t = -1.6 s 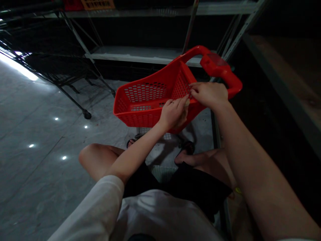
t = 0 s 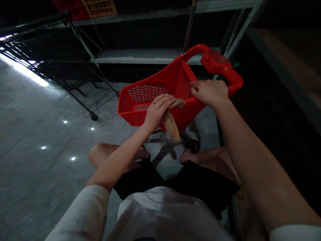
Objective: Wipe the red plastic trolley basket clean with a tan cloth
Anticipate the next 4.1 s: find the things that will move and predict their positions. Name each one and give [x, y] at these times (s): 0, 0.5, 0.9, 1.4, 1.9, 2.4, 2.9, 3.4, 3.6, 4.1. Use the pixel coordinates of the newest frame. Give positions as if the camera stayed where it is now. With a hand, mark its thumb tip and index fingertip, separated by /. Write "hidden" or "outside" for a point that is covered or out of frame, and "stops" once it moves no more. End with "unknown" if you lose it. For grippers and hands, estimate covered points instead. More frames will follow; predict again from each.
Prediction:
red plastic shopping trolley: [173, 92] [173, 97] [172, 93] [178, 92] [182, 88] [191, 92] [188, 89] [174, 88] [166, 88] [159, 93]
tan cloth: [171, 120] [149, 122] [147, 124] [160, 138] [164, 136] [169, 135] [173, 136] [178, 137] [170, 139] [154, 140]
left hand: [171, 110]/[176, 103] [147, 111]/[143, 111] [144, 112]/[140, 114] [159, 126]/[157, 123] [175, 120]/[172, 120] [174, 131]/[171, 126] [179, 123]/[177, 122] [184, 126]/[180, 125] [173, 127]/[170, 126] [157, 120]/[155, 122]
right hand: [190, 87]/[191, 87] [193, 87]/[194, 88] [178, 95]/[181, 97] [185, 98]/[184, 103] [182, 103]/[181, 105] [204, 112]/[194, 111] [193, 115]/[193, 117] [189, 116]/[189, 119] [185, 116]/[187, 119] [170, 127]/[173, 128]

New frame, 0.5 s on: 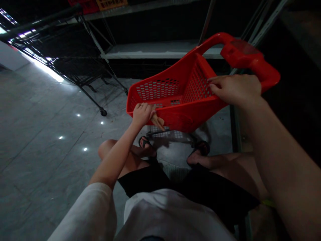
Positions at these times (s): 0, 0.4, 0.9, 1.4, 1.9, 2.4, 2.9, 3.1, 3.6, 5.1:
red plastic shopping trolley: [186, 95] [184, 91] [191, 89] [196, 84] [206, 90] [203, 85] [187, 84] [178, 84] [171, 90] [171, 95]
tan cloth: [157, 120] [156, 123] [168, 138] [173, 137] [178, 136] [183, 137] [188, 138] [180, 140] [162, 140] hidden
left hand: [156, 109]/[151, 108] [153, 110]/[148, 112] [168, 125]/[166, 123] [186, 121]/[183, 120] [184, 132]/[181, 126] [190, 123]/[188, 122] [196, 127]/[191, 125] [184, 128]/[180, 126] [167, 119]/[164, 122] [156, 104]/[152, 111]
right hand: [210, 85]/[210, 85] [192, 93]/[195, 95] [199, 96]/[197, 101] [195, 102]/[192, 104] [219, 112]/[207, 111] [207, 115]/[206, 117] [201, 116]/[201, 119] [198, 116]/[199, 119] [180, 128]/[183, 128] unknown

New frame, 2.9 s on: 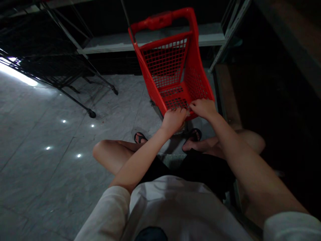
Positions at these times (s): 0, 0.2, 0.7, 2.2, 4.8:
red plastic shopping trolley: [173, 75] [165, 76] [158, 82] [159, 87] [154, 101]
tan cloth: [181, 127] [173, 130] [156, 133] hidden [149, 109]
left hand: [186, 116]/[182, 115] [175, 118]/[172, 117] [158, 111]/[156, 115] [145, 98]/[142, 106] [139, 114]/[138, 120]
right hand: [190, 105]/[191, 108] [187, 105]/[188, 108] [172, 118]/[174, 119] unknown

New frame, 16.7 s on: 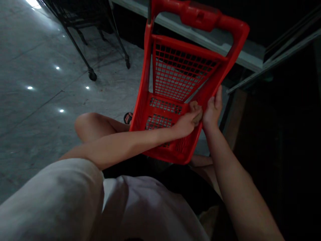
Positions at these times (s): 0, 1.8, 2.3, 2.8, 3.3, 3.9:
tan cloth: [196, 112] [174, 135] [169, 152] [142, 119] [148, 121] [146, 103]
left hand: [199, 120]/[207, 109] [187, 119]/[186, 121] [167, 150]/[173, 152] [138, 115]/[139, 114] [147, 115]/[148, 117] [149, 90]/[154, 87]
right hand: [211, 97]/[217, 84] [203, 94]/[210, 80] [194, 103]/[212, 85] [192, 104]/[213, 84] [203, 104]/[217, 86] [151, 100]/[148, 100]

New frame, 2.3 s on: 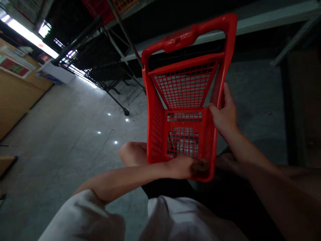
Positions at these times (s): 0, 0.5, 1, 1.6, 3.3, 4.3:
tan cloth: [200, 167] [164, 138] [170, 138] [162, 123] [158, 99] [166, 124]
left hand: [197, 165]/[205, 167] [160, 135]/[160, 134] [166, 133]/[168, 134] [159, 114]/[164, 109] [151, 107]/[151, 89] [151, 110]/[161, 112]
right hand: [208, 107]/[221, 83] [207, 109]/[221, 82] [220, 105]/[228, 81] [165, 119]/[163, 120] [156, 99]/[156, 96] [165, 130]/[162, 131]

